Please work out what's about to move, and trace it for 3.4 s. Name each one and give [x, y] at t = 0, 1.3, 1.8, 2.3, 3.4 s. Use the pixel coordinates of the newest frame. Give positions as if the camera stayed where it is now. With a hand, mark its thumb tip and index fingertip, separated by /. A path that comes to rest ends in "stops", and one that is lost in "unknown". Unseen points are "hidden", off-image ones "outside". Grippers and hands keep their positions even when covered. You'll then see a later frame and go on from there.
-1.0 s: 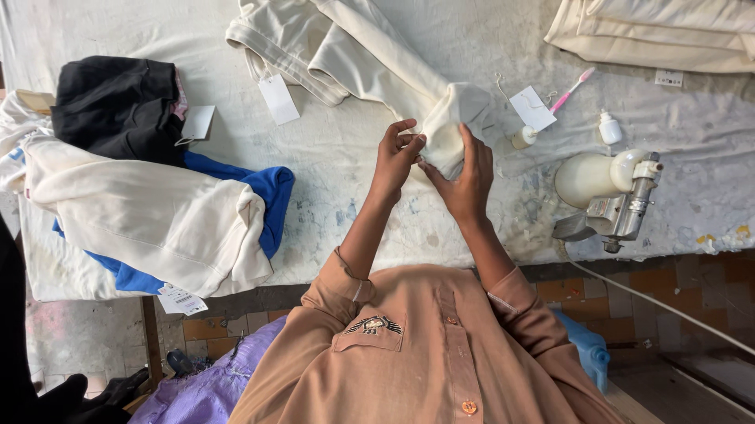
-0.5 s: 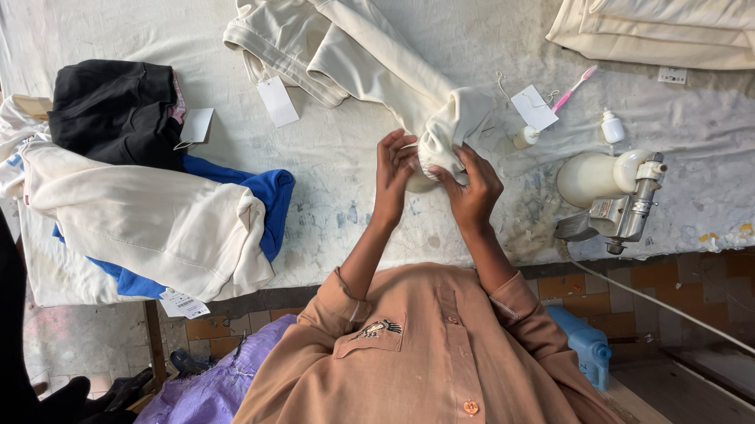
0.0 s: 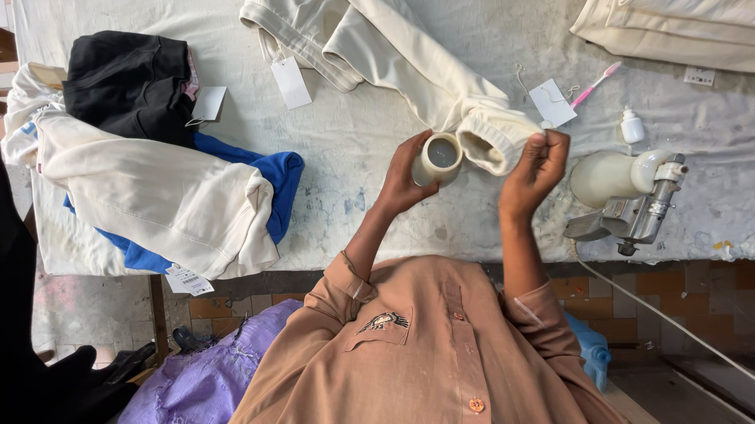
cream sweatpants with elastic cuffs: [401, 61] [450, 127] [436, 153] [428, 159] [430, 135]
open off-white plastic jar: [438, 160] [403, 145] stops
left hand: [437, 186]/[430, 132] [429, 229]/[427, 209] [381, 214]/[407, 203] [365, 218]/[398, 199] [362, 218]/[401, 199]
right hand: [533, 140]/[529, 142] [461, 253]/[477, 253] [448, 239]/[456, 227] [442, 243]/[447, 253] [415, 261]/[441, 230]

